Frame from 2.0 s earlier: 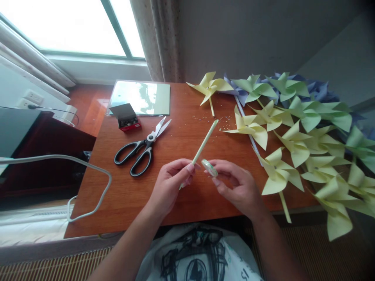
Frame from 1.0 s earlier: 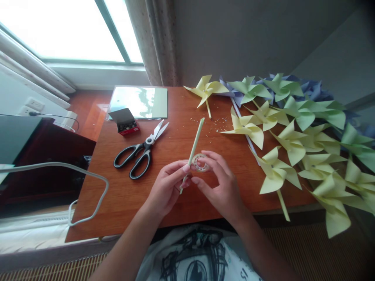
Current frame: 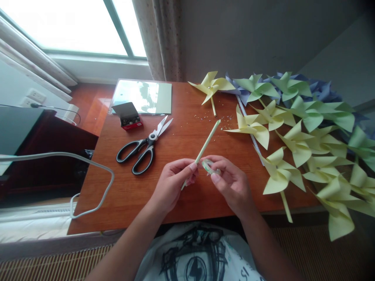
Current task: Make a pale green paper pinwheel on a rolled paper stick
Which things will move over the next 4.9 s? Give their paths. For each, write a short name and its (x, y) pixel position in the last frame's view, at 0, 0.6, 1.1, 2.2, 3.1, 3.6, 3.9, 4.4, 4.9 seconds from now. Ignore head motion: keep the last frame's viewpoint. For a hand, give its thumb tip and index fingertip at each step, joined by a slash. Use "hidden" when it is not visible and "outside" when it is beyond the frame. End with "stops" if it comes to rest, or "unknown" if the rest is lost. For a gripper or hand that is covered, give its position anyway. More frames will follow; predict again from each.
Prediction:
pale green rolled paper stick: (200, 155) (201, 155) (198, 152) (214, 180) (212, 180) (214, 181) (212, 178) (210, 171) (214, 161)
small roll of clear tape: (210, 167) (210, 167) (212, 168) (220, 169) (221, 171) (231, 172) (225, 177) (226, 166) (228, 163)
left hand: (199, 165)/(202, 169) (200, 165)/(201, 172) (198, 164)/(200, 166) (202, 171)/(209, 170) (202, 175)/(212, 172) (204, 176)/(208, 174) (206, 175)/(207, 175) (206, 170)/(213, 167) (205, 165)/(208, 165)
right hand: (211, 175)/(211, 176) (210, 173)/(211, 175) (214, 173)/(209, 178) (213, 174)/(209, 181) (212, 178)/(209, 177) (218, 177)/(216, 178) (214, 181)/(215, 186) (213, 172)/(214, 176) (216, 167)/(216, 173)

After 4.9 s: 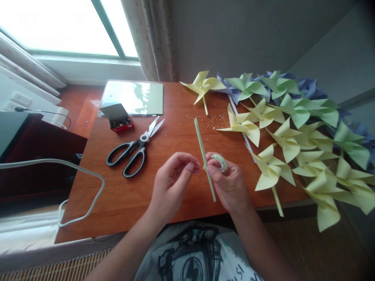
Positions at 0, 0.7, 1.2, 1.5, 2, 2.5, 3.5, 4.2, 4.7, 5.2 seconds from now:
pale green rolled paper stick: (205, 161) (208, 161) (209, 164) (207, 162) (213, 165) (212, 166) (212, 163) (213, 163) (211, 164) (213, 162)
small roll of clear tape: (218, 162) (219, 166) (223, 166) (227, 165) (226, 167) (227, 166) (216, 173) (214, 172) stops
left hand: (196, 165)/(198, 165) (205, 168)/(209, 182) (205, 170)/(206, 181) (205, 169)/(204, 178) (209, 172)/(210, 185) (208, 174)/(207, 178) (202, 174)/(206, 168) (204, 173)/(209, 169) (203, 175)/(205, 176) (204, 174)/(210, 163)
right hand: (206, 166)/(207, 172) (204, 172)/(204, 175) (206, 172)/(205, 172) (208, 171)/(207, 169) (209, 172)/(208, 171) (222, 170)/(211, 175) (215, 179)/(209, 189) (212, 177)/(202, 183) (211, 177)/(201, 183) (212, 179)/(206, 190)

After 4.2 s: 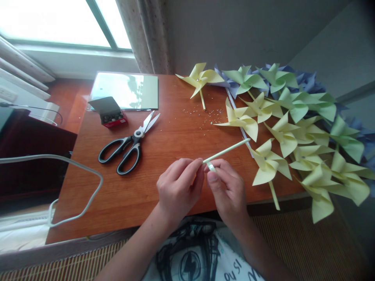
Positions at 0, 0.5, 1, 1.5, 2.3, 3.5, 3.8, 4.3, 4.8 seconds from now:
pale green rolled paper stick: (210, 159) (208, 160) (210, 158) (207, 158) (210, 162) (211, 160) (209, 158) (208, 156) (201, 154)
left hand: (201, 169)/(206, 165) (200, 171)/(202, 172) (201, 170)/(207, 159) (205, 167)/(207, 162) (207, 169)/(208, 162) (207, 171)/(206, 168) (205, 169)/(205, 167) (205, 167)/(203, 167) (201, 164)/(202, 160)
right hand: (209, 173)/(199, 180) (208, 173)/(197, 179) (209, 175)/(203, 187) (209, 168)/(206, 181) (208, 168)/(209, 186) (213, 169)/(211, 180) stops

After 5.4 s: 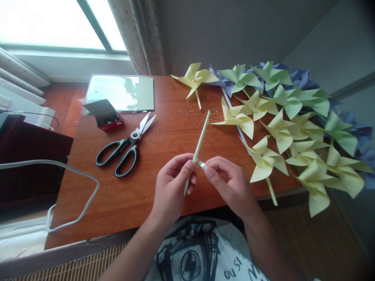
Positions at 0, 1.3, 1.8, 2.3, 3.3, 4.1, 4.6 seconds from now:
pale green rolled paper stick: (197, 153) (200, 156) (202, 156) (205, 154) (216, 154) (224, 149) (233, 155)
small roll of clear tape: (203, 165) (205, 166) (207, 165) (208, 164) (209, 161) (209, 161) (214, 167)
left hand: (195, 163)/(195, 159) (202, 168)/(198, 171) (203, 167)/(202, 172) (204, 167)/(201, 168) (203, 165)/(203, 178) (206, 168)/(203, 178) (204, 169)/(202, 184)
right hand: (204, 168)/(202, 177) (207, 171)/(205, 179) (208, 170)/(207, 179) (209, 168)/(209, 177) (210, 168)/(212, 176) (208, 168)/(211, 168) (209, 176)/(208, 160)

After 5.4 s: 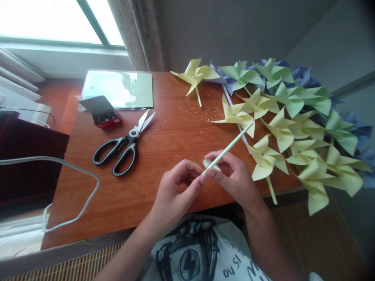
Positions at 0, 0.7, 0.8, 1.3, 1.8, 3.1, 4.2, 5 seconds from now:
pale green rolled paper stick: (218, 159) (205, 153) (202, 151) (185, 156) (168, 154) (135, 159) (162, 153) (157, 152)
small roll of clear tape: (212, 165) (206, 163) (206, 163) (197, 162) (183, 157) (156, 165) (175, 163) (176, 162)
black and white handled scissors: (130, 137) (130, 137) (130, 137) (130, 137) (130, 137) (175, 160) (191, 147) (209, 157)
left hand: (209, 177)/(204, 178) (201, 169)/(202, 176) (199, 168)/(200, 174) (191, 167)/(187, 168) (178, 164)/(172, 162) (144, 167)/(139, 164) (170, 164)/(165, 157) (167, 159)/(164, 156)
right hand: (204, 170)/(205, 162) (205, 165)/(200, 157) (205, 164)/(200, 157) (191, 168)/(190, 160) (176, 163)/(177, 156) (187, 168)/(194, 167) (178, 171)/(189, 155) (224, 182)/(209, 176)

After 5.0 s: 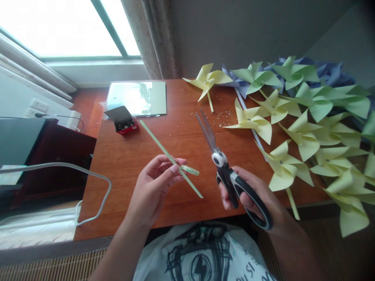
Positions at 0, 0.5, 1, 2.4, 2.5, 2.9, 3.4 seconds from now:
pale green rolled paper stick: (172, 159) (171, 149) (181, 150) (180, 144) (181, 148) (197, 169) (197, 170)
small roll of clear tape: (189, 169) (181, 162) (191, 159) (192, 155) (194, 158) (205, 171) (206, 173)
black and white handled scissors: (223, 166) (215, 204) (223, 192) (237, 198) (248, 185) (225, 159) (224, 164)
left hand: (180, 166)/(178, 163) (179, 159)/(175, 153) (189, 158)/(184, 155) (189, 154)/(183, 152) (189, 155)/(183, 153) (202, 168)/(200, 165) (204, 170)/(199, 167)
right hand: (239, 195)/(223, 185) (245, 227)/(223, 225) (247, 219)/(222, 215) (271, 224)/(236, 217) (282, 229)/(237, 205) (206, 178)/(219, 163) (214, 179)/(220, 163)

